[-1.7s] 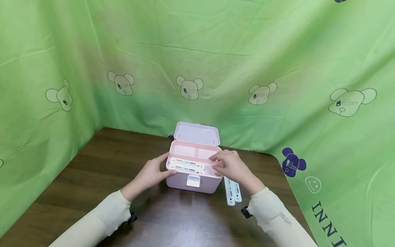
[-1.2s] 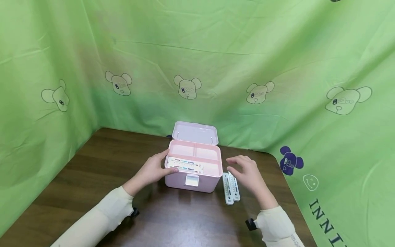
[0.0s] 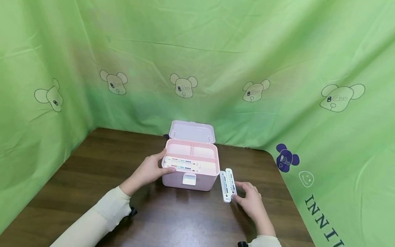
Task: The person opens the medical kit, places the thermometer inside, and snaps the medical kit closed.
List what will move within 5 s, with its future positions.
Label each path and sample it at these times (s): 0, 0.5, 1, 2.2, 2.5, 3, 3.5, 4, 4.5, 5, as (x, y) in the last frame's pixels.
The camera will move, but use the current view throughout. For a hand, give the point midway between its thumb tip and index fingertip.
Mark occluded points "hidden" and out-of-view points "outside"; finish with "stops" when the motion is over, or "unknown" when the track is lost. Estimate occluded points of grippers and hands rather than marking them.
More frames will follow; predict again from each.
thermometer in white case: (231, 183) (231, 184) (232, 183) (244, 168) (242, 166) (234, 162) (219, 163) (211, 166) (205, 167) (198, 167)
right hand: (244, 189) (243, 192) (244, 193) (260, 180) (262, 174) (255, 166) (241, 165) (233, 165) (228, 167) (221, 168)

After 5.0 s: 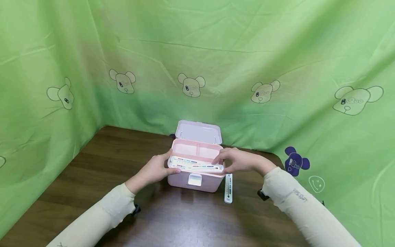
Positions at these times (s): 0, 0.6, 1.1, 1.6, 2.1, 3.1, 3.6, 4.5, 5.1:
thermometer in white case: (204, 167) (194, 167) (191, 167) (187, 167) stops
right hand: (227, 169) (219, 169) (216, 169) (213, 170) (213, 170) (247, 170) (242, 185) (238, 195) (241, 196)

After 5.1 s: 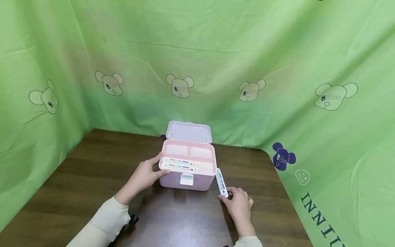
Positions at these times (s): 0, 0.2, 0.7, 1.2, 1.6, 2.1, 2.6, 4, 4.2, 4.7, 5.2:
thermometer in white case: (222, 183) (221, 184) (222, 187) (231, 179) (238, 168) (232, 161) (217, 159) (194, 161) (192, 160) (187, 160) (182, 160)
right hand: (232, 192) (234, 192) (236, 194) (248, 188) (256, 179) (251, 167) (239, 161) (217, 162) (215, 161) (211, 162) (206, 162)

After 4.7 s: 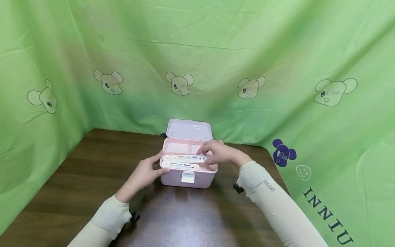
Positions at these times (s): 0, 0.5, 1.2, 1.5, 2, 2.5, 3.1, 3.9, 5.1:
thermometer in white case: (188, 158) (183, 158) stops
right hand: (212, 160) (207, 160) (204, 160) (206, 160) (207, 159) (214, 152) (225, 140) stops

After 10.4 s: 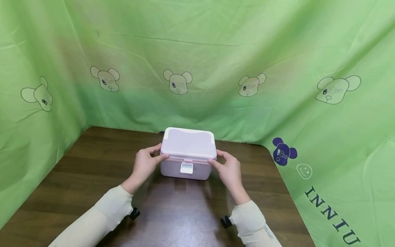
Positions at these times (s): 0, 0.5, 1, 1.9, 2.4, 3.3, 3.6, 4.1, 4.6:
right hand: (222, 155) (222, 153) (223, 153) (220, 158) (202, 165) (196, 164) (197, 164) (198, 161) (198, 156)

